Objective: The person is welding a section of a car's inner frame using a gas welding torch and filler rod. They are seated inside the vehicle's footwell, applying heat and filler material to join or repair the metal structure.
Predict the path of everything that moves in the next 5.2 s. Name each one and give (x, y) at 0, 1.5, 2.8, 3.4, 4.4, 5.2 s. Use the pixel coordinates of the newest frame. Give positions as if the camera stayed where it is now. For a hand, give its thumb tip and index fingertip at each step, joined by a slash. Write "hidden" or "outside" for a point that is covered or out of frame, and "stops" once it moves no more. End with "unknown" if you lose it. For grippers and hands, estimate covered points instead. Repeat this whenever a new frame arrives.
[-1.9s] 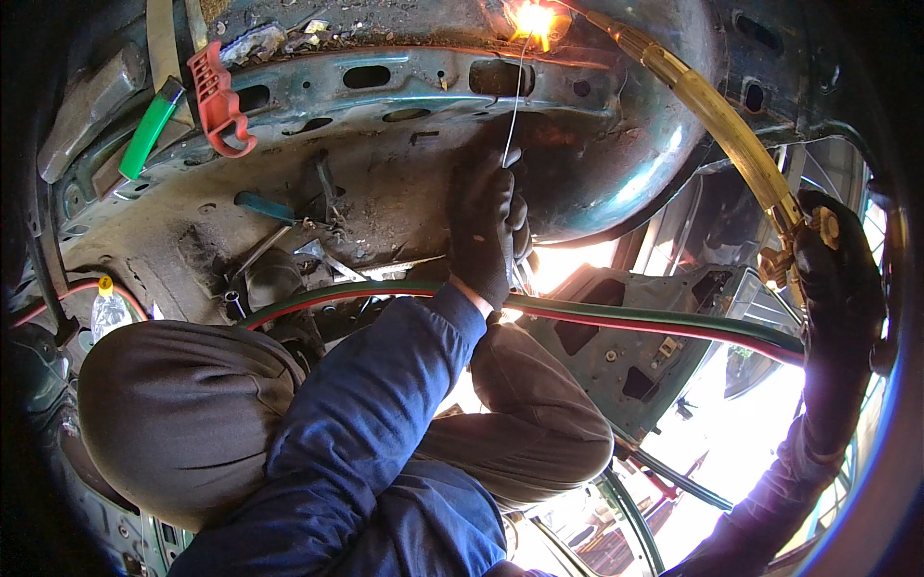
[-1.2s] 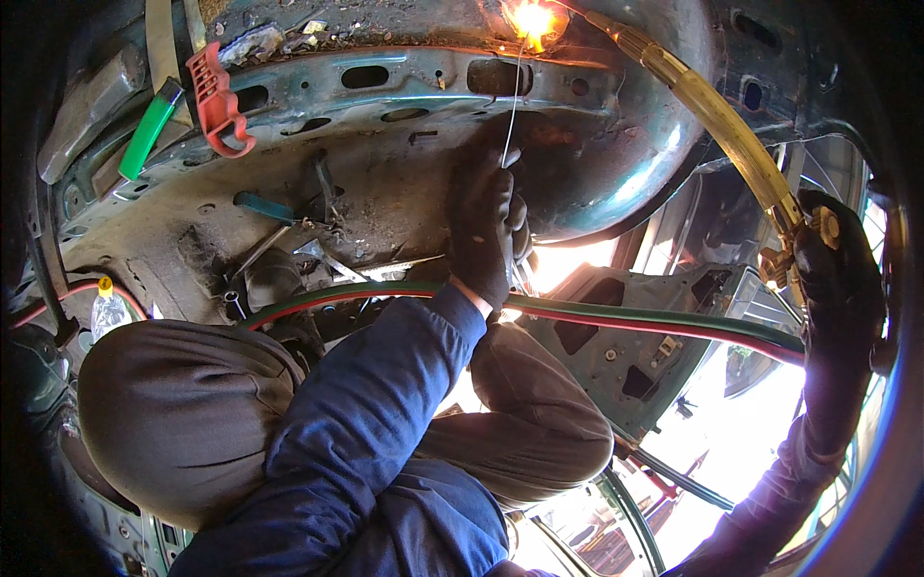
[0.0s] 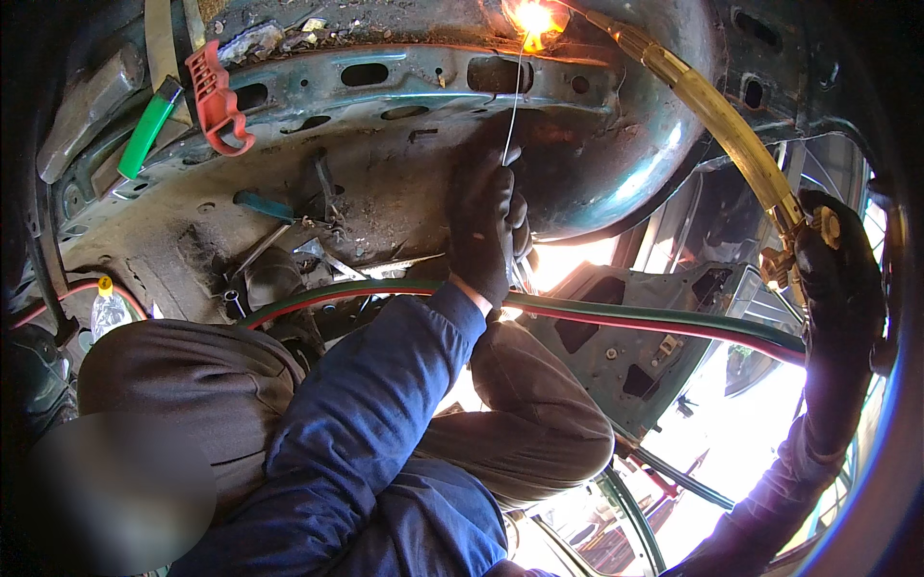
brass gas welding torch: (726, 124) (749, 279) (770, 375) (781, 353) (667, 246) (662, 212)
coiled filler wire: (507, 150) (438, 259) (337, 405) (344, 331) (342, 311) (374, 286)
left hand: (509, 174)/(522, 159) (443, 174)/(459, 163) (252, 276)/(350, 130) (356, 137)/(392, 103) (331, 73)/(411, 66) (364, 92)/(418, 116)
right hand: (807, 240)/(813, 203) (718, 444)/(699, 382) (725, 461)/(716, 401) (738, 415)/(729, 374) (690, 389)/(667, 345) (678, 375)/(663, 346)

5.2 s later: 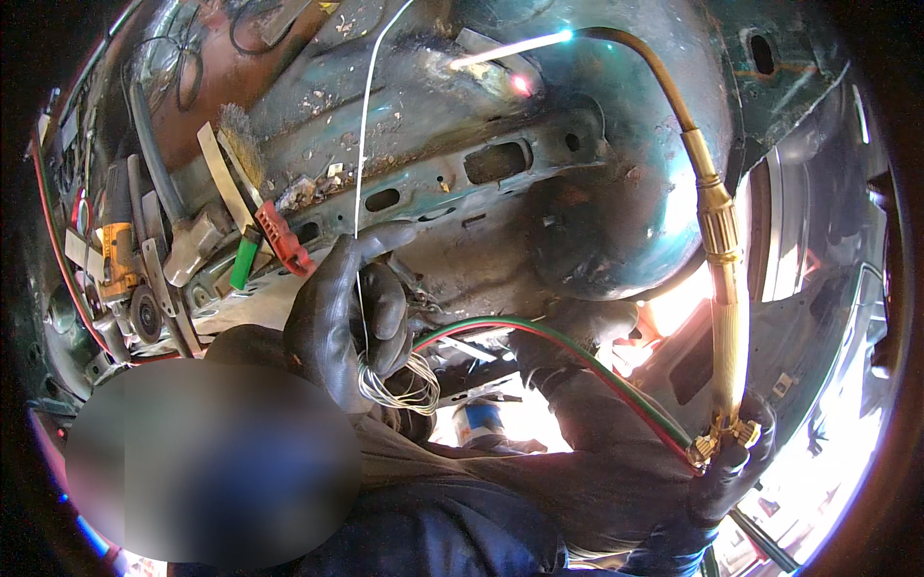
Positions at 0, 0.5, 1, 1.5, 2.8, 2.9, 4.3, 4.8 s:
brass gas welding torch: (722, 245) (727, 257) (729, 250) (657, 262) (652, 237) stops
coiled filler wire: (375, 368) (381, 417) (517, 334) (504, 339) stops
left hand: (342, 245)/(407, 237) (353, 288)/(423, 285) (486, 241)/(523, 234) (494, 251)/(516, 247) (498, 260)/(525, 248) (498, 260)/(525, 248) (498, 253)/(526, 243) (497, 251)/(526, 242)
right hand: (734, 444)/(739, 402) (730, 466)/(744, 404) (728, 439)/(752, 385) (679, 405)/(701, 374) (676, 387)/(698, 361) (677, 387)/(699, 361) (681, 378)/(698, 352) (680, 378)/(697, 349)

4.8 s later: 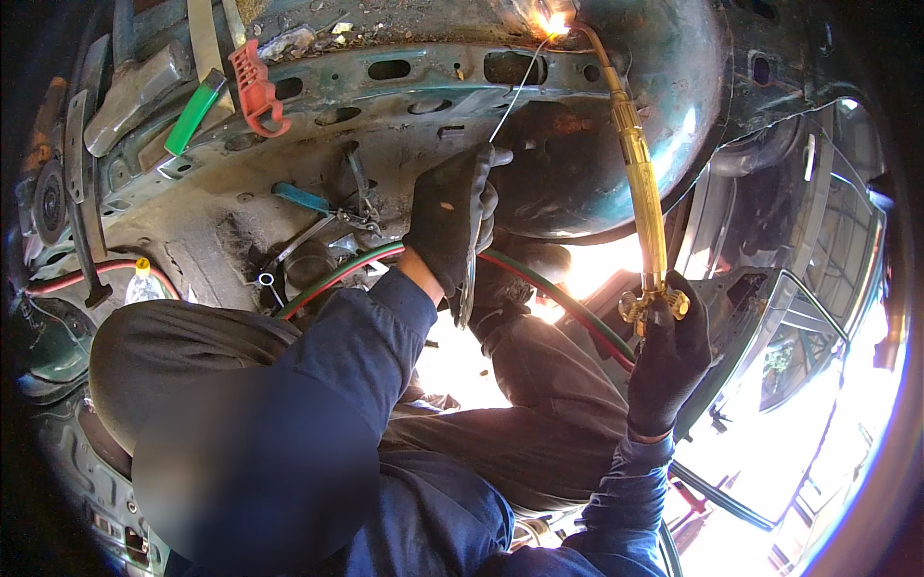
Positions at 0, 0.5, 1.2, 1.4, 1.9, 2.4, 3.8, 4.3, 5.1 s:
coiled filler wire: (471, 260) (472, 259) (472, 260) (474, 260) (483, 268) (484, 268) (489, 266) stops

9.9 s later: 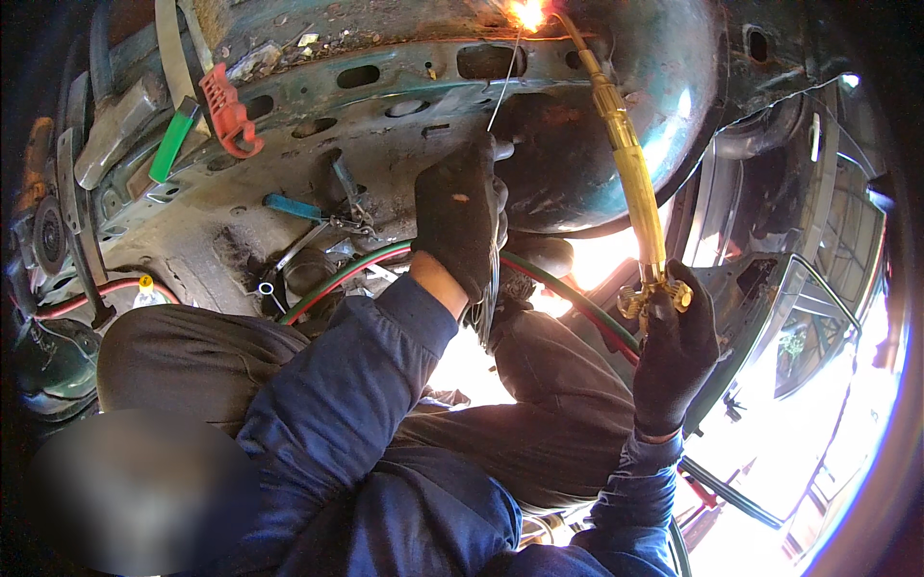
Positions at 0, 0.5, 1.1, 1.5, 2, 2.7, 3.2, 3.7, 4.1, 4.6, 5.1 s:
brass gas welding torch: (631, 162) (624, 159) (752, 166) (758, 183) (797, 217) (844, 317) (827, 201) (701, 175) (707, 179) (735, 192) (744, 182)
coiled filler wire: (492, 270) (486, 262) (446, 124) (427, 128) (425, 283) (331, 475) (314, 329) (280, 342) (314, 333) (339, 382) (323, 425)
left hand: (493, 146)/(508, 152) (490, 159)/(497, 165) (444, 153)/(471, 156) (416, 155)/(435, 156) (383, 131)/(417, 112) (164, 392)/(237, 246) (183, 27)/(297, 12) (111, 38)/(263, 2) (141, 15)/outside (131, 36)/(315, 12) (110, 92)/(289, 42)
right hand: (657, 297)/(674, 268) (654, 293)/(666, 269) (742, 379)/(730, 330) (755, 404)/(735, 340) (777, 426)/(768, 339) (796, 440)/(792, 369) (796, 402)/(783, 322) (713, 391)/(696, 338) (705, 393)/(705, 341) (723, 404)/(713, 343) (727, 402)/(712, 343)

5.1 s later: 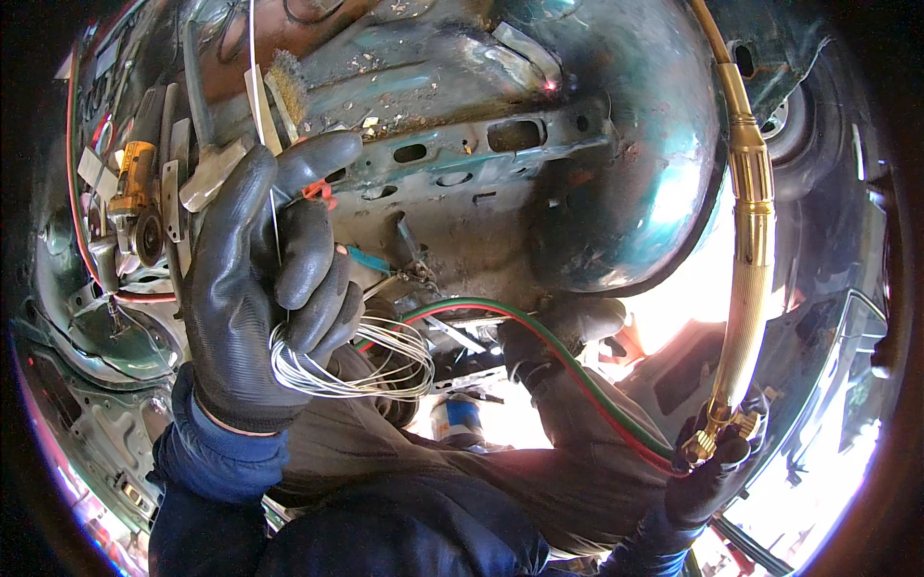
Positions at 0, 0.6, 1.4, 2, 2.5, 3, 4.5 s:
brass gas welding torch: (752, 209) (742, 204) (732, 186) (722, 182) (712, 179) (718, 180) (734, 321)
coiled filler wire: (339, 379) (315, 383) (283, 385) (275, 382) (267, 386) (272, 411) (233, 269)
left hand: (240, 160)/(342, 139) (224, 173)/(331, 149) (195, 189)/(298, 158) (182, 195)/(279, 162) (178, 194)/(275, 164) (171, 216)/(269, 175) (92, 92)/(149, 24)
right hand: (742, 441)/(738, 385) (744, 428)/(739, 375) (739, 418)/(736, 370) (734, 404)/(729, 364) (731, 403)/(728, 357) (728, 428)/(728, 376) (725, 478)/(741, 417)

